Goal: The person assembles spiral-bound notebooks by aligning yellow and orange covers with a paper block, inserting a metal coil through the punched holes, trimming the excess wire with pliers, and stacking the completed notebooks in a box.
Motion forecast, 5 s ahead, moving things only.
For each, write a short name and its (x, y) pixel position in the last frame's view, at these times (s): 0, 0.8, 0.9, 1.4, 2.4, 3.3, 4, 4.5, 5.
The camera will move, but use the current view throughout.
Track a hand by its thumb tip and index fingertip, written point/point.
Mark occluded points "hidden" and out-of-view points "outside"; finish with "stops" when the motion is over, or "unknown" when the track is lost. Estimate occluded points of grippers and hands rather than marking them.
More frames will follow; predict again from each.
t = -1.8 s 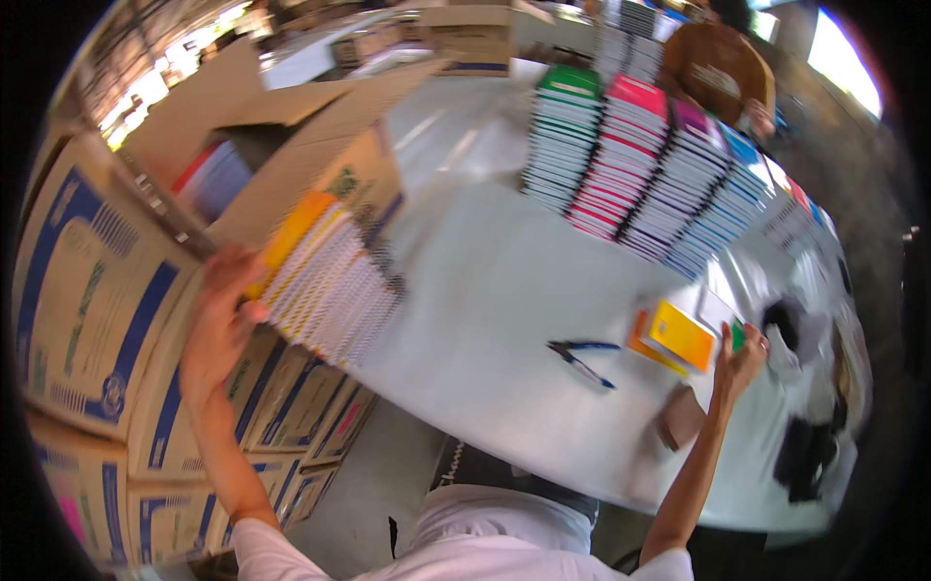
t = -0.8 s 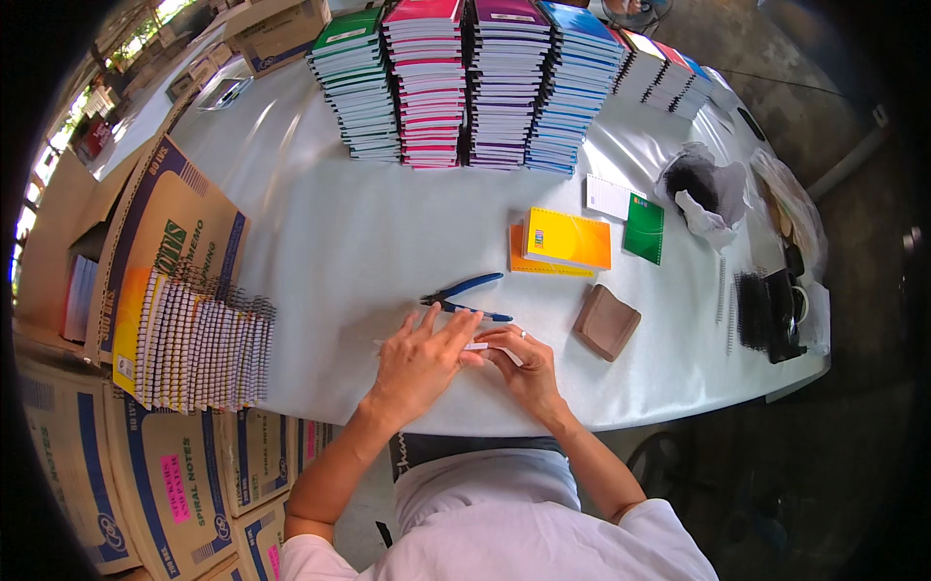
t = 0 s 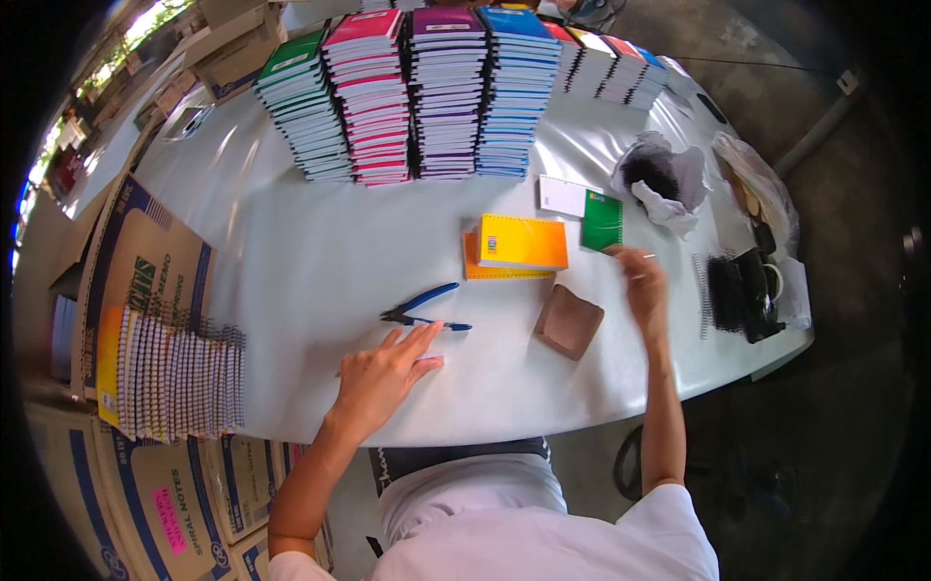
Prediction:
brown rubber pad: (569, 322) (569, 322) (569, 322) (569, 322) (458, 343) (437, 328) (432, 318) (429, 318) (415, 309)
yellow-orange notebook: (425, 359) (425, 350) (425, 349) (426, 354) (422, 363) (414, 349) (415, 338) (423, 340) (438, 334)
metal spiral coil: (634, 254) (443, 345) (441, 345) (430, 352) (459, 369) (444, 352) (423, 344) (429, 351) (422, 331)
left hand: (433, 369)/(431, 327) (438, 361)/(436, 317) (438, 361)/(436, 317) (448, 365)/(447, 320) (438, 378)/(418, 292) (413, 361)/(402, 303) (419, 347)/(381, 260) (425, 345)/(377, 277) (422, 331)/(377, 273)
right hand: (610, 274)/(605, 261) (479, 346)/(461, 338) (476, 341)/(459, 333) (457, 362)/(457, 350) (487, 342)/(461, 341) (472, 328)/(444, 327) (465, 328)/(439, 320) (458, 329)/(440, 318) (440, 319)/(428, 307)

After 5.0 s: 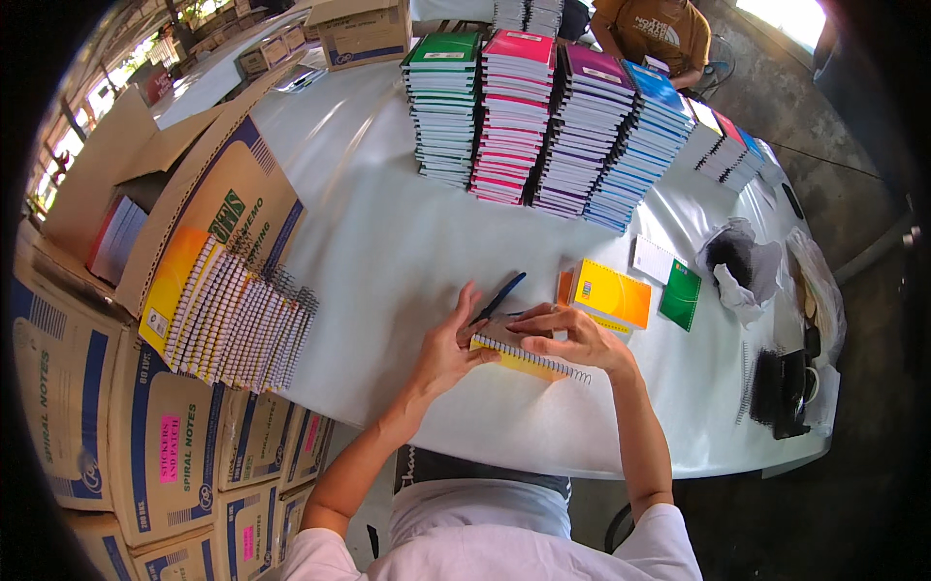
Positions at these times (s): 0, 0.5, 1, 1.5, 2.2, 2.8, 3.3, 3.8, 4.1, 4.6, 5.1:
blue-handled pliers: (503, 296) (503, 296) (463, 363) (454, 385) (503, 328) stops
brown rubber pad: (516, 333) (657, 371) stops
yellow-orange notebook: (516, 359) (437, 311) (437, 309) (422, 308) (153, 292) (175, 325) (183, 290) (168, 292) stops
yellow-orange notebook: (612, 293) (612, 293) (612, 293) (612, 293) (612, 293) (612, 293) (612, 293) (622, 304) (547, 360) (520, 382) (521, 378)
metal spiral coil: (531, 357) (444, 312) (446, 310) (442, 307) (168, 274) hidden hidden hidden hidden hidden hidden
open cardboard box: (177, 192) (177, 192) (177, 192) (177, 192) (177, 192) (175, 198) (202, 196) stops
left hand: (500, 352)/(472, 284) (428, 344)/(429, 299) (429, 345)/(421, 300) (415, 348)/(421, 296) (149, 336)/(138, 259) (156, 318)/(172, 294) (182, 373)/(165, 321) (458, 359)/(437, 291) (521, 373)/(520, 301) (514, 391)/(533, 347) (518, 388)/(528, 345)
right hand: (529, 347)/(516, 332) (601, 379)/(606, 342) (478, 373)/(478, 341) (464, 375)/(456, 375) (407, 322)/(396, 285) (203, 317)/(174, 314) (601, 255)/(620, 248) (643, 297)/(651, 303) (559, 366)/(569, 359) (555, 381)/(563, 360) (725, 341)/(732, 334)

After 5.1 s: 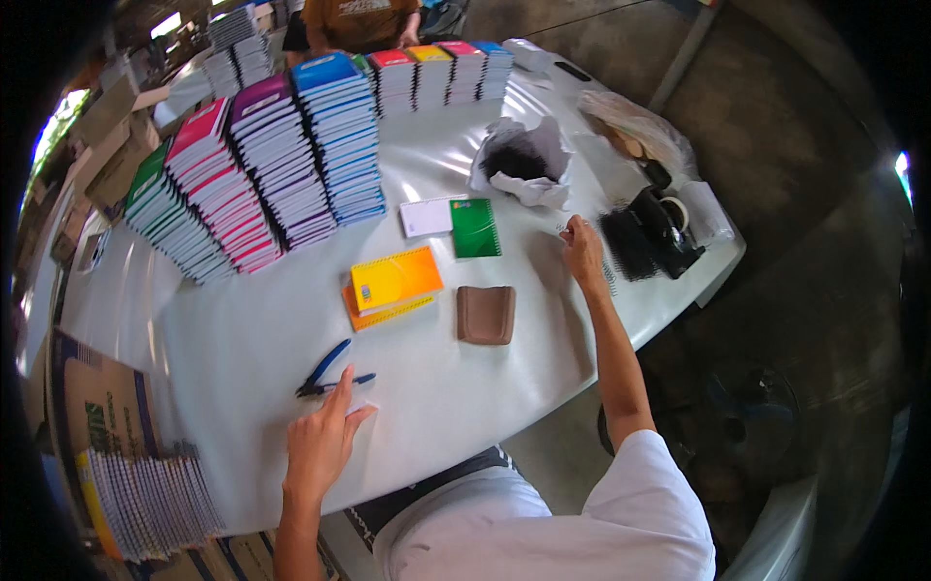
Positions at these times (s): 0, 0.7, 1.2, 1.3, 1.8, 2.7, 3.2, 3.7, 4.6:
brown rubber pad: (486, 315) (486, 315) (486, 315) (486, 315) (461, 315) (342, 406) (333, 409) (325, 394) (412, 296)
yellow-orange notebook: (359, 406) (346, 404) (346, 405) (351, 408) (346, 450) (320, 442) (313, 438) (315, 421) (308, 421)
metal spiral coil: (599, 264) (383, 371) (371, 392) (373, 395) (400, 426) (363, 432) (344, 427) (331, 414) (287, 409)
left hand: (366, 415)/(348, 373) (370, 405)/(355, 363) (372, 408)/(356, 362) (380, 411)/(368, 365) (390, 450)/(375, 387) (360, 441)/(310, 370) (339, 438)/(284, 377) (333, 416)/(265, 371) (308, 421)/(294, 389)
right hand: (561, 235)/(563, 225) (381, 382)/(372, 379) (390, 396)/(370, 378) (398, 404)/(376, 387) (487, 354)/(458, 323) (369, 408)/(359, 404) (353, 400)/(343, 400) (336, 393)/(335, 387) (438, 308)/(434, 294)

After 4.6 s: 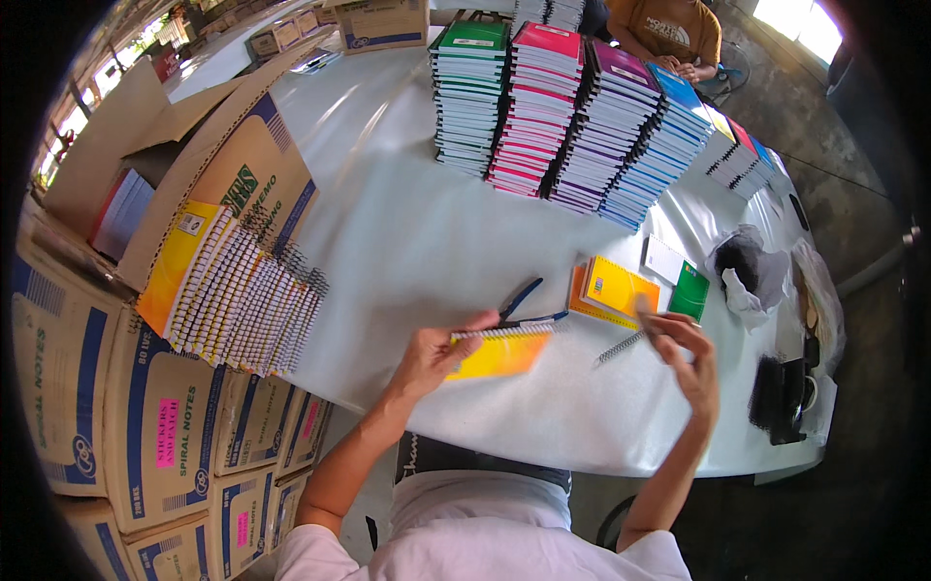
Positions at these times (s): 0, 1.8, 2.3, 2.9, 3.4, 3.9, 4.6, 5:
blue-handled pliers: (524, 306) (458, 329) (519, 326) stops
brown rubber pad: (647, 320) (693, 368) stops
yellow-orange notebook: (498, 353) (384, 276) (158, 232) (195, 252) (176, 262) stops
yellow-orange notebook: (620, 288) (620, 288) (620, 288) (620, 288) (628, 292) (521, 361) (528, 388) (527, 383)
yellow-orange cover sheet: hidden hidden hidden hidden hidden (625, 306) (617, 307) (543, 309)
metal spiral coil: (502, 333) (410, 281) (179, 211) hidden hidden hidden hidden hidden
metal spiral coil: (620, 347) (620, 347) (620, 347) (620, 347) (620, 347) (620, 347) (636, 354) (595, 379)
open cardboard box: (189, 167) (189, 167) (179, 140) (192, 169) stops
left hand: (478, 348)/(482, 313) (383, 320)/(384, 260) (174, 274)/(155, 206) (193, 308)/(180, 273) (383, 354)/(383, 299) (491, 365)/(450, 287) (534, 395)/(555, 356) (533, 391)/(546, 349)
right hand: (653, 342)/(651, 327) (481, 341)/(476, 337) (371, 292)/(359, 246) (627, 267)/(637, 263) (640, 292)/(662, 297) (548, 362)/(562, 352) (664, 315)/(668, 329) (570, 379)/(567, 367)

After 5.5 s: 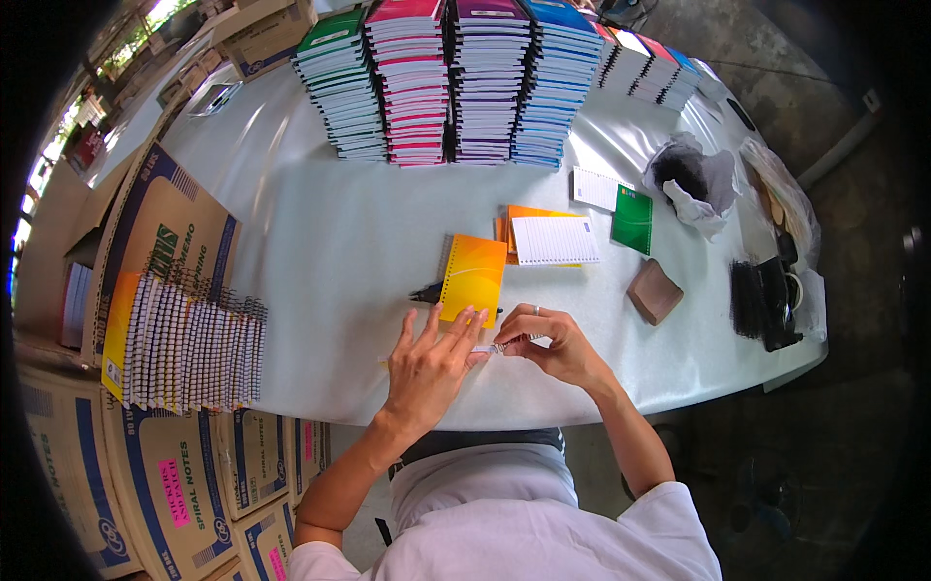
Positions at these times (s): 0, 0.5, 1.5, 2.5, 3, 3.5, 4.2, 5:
blue-handled pliers: (426, 295) (426, 295) (426, 295) (426, 295) (426, 295) (426, 295) (426, 295) (400, 341)
brown rubber pad: (655, 292) (655, 292) (487, 335) (465, 335) (436, 325) (594, 314) (600, 318) (600, 318)
yellow-orange notebook: (471, 350) (468, 358) (458, 360) (432, 351) (427, 351) (365, 303) (382, 293) (370, 293)
metal spiral coil: (509, 346) (530, 351) (525, 359) (492, 355) (473, 351) (380, 296) (399, 295) (387, 283)
left hand: (482, 358)/(481, 313) (492, 363)/(499, 321) (471, 376)/(465, 290) (441, 361)/(391, 270) (439, 356)/(376, 278) (371, 323)/(361, 285) (397, 333)/(375, 290) (373, 341)/(361, 280)
right hand: (506, 348)/(499, 341) (507, 364)/(508, 345) (517, 354)/(493, 339) (482, 336)/(459, 326) (452, 334)/(440, 323) (594, 326)/(592, 294) (489, 295)/(470, 269) (416, 362)/(402, 329)

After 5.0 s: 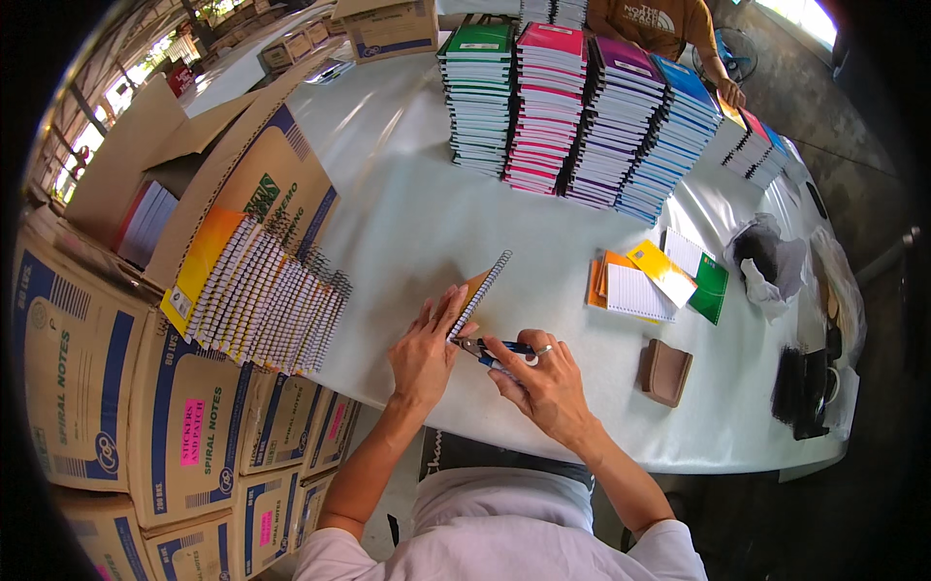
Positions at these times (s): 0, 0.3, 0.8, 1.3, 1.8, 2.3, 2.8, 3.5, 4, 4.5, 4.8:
blue-handled pliers: (492, 353) (482, 352) (542, 328) stops
yellow-orange notebook: (468, 301) (440, 292) (187, 249) (193, 239) (210, 264) (193, 266) stops
yellow-orange cover sheet: (660, 273) (660, 273) (660, 273) (660, 273) (660, 273) (652, 267) (664, 272) (619, 398) (519, 371) (516, 376) (512, 367)
white punched paper block: (637, 293) (637, 293) (637, 293) (637, 293) (637, 293) (637, 293) (647, 303) (617, 389) (553, 362) (528, 371) (519, 358)
metal spiral coil: (479, 295) (458, 294) (202, 229) (230, 221) hidden hidden hidden hidden hidden hidden hidden
open cardboard box: (211, 174) (211, 174) (187, 163) (195, 154) (210, 177) stops
left hand: (450, 346)/(460, 286) (443, 334)/(438, 280) (178, 299)/(163, 217) (144, 259)/(158, 221) (206, 353)/(197, 293) (473, 386)/(491, 353) (598, 336)/(621, 288) (581, 359)/(606, 366) (480, 387)/(480, 300) (492, 380)/(463, 289) (505, 375)/(456, 298)
right hand: (495, 376)/(491, 343) (508, 357)/(494, 344) (462, 327)/(454, 277) (223, 277)/(193, 260) (571, 246)/(575, 229) (656, 287)/(689, 274) (695, 274)/(698, 257) (624, 365)/(625, 349) (559, 376)/(568, 356) (538, 379)/(547, 359) (523, 379)/(537, 356)

